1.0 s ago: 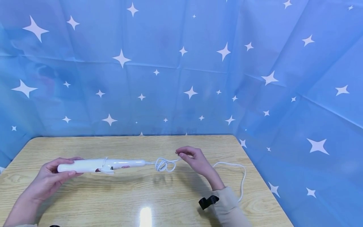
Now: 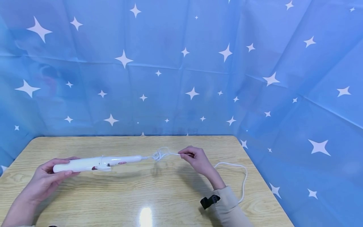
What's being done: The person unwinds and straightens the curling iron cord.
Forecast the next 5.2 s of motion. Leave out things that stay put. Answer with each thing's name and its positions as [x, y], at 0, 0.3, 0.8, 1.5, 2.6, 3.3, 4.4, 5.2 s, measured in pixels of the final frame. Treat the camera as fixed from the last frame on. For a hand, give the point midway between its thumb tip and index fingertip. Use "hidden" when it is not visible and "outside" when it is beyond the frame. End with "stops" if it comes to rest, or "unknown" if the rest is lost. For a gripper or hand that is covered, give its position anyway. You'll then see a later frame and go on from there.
white curling iron: [98, 163] [91, 163] [93, 162] [93, 162] [83, 161] [71, 157] [67, 155] [68, 156]
white power cord with plug: [176, 154] [183, 147] [183, 154] [177, 165] [176, 151] [184, 150] [171, 163] [171, 164]
left hand: [73, 167] [66, 167] [68, 166] [68, 166] [57, 166] [43, 164] [37, 162] [39, 161]
right hand: [185, 155] [195, 150] [193, 153] [180, 153] [184, 152] [196, 151] [181, 152] [177, 152]

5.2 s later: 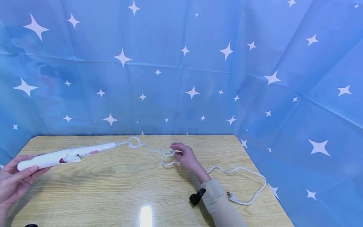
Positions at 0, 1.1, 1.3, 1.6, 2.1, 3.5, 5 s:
white power cord with plug: [170, 163] [176, 163] [184, 162] [193, 165] [190, 164] [169, 147] [170, 152]
left hand: [37, 162] [35, 161] [32, 161] [32, 162] [36, 159] [44, 159] [45, 144]
right hand: [176, 152] [183, 149] [189, 146] [194, 145] [192, 146] [172, 148] [174, 145]

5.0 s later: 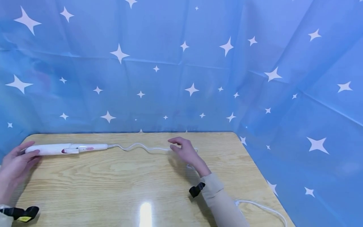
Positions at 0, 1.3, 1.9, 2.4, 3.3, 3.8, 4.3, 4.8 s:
white power cord with plug: [169, 150] [189, 163] [189, 164] [187, 165] [187, 169] [187, 171] [187, 171] [187, 174]
left hand: [40, 144] [56, 149] [78, 149] [78, 151] [76, 151] [99, 150] [116, 152] [121, 156]
right hand: [173, 144] [230, 182] [249, 202] [247, 192] [247, 167] [206, 178] [194, 179] [192, 178]

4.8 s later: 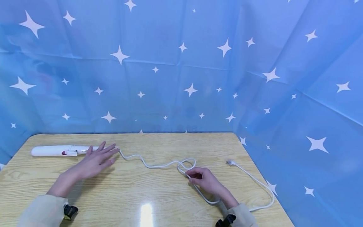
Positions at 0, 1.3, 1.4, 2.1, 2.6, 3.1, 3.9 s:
white curling iron: [69, 151] [64, 150] [63, 151] stops
white power cord with plug: [186, 173] [203, 156] [203, 157] [198, 156] stops
left hand: [121, 156] [115, 158] [115, 157] [114, 155] [115, 153] stops
right hand: [191, 178] [226, 158] [227, 159] [216, 157] [212, 159] [215, 160] [243, 170]

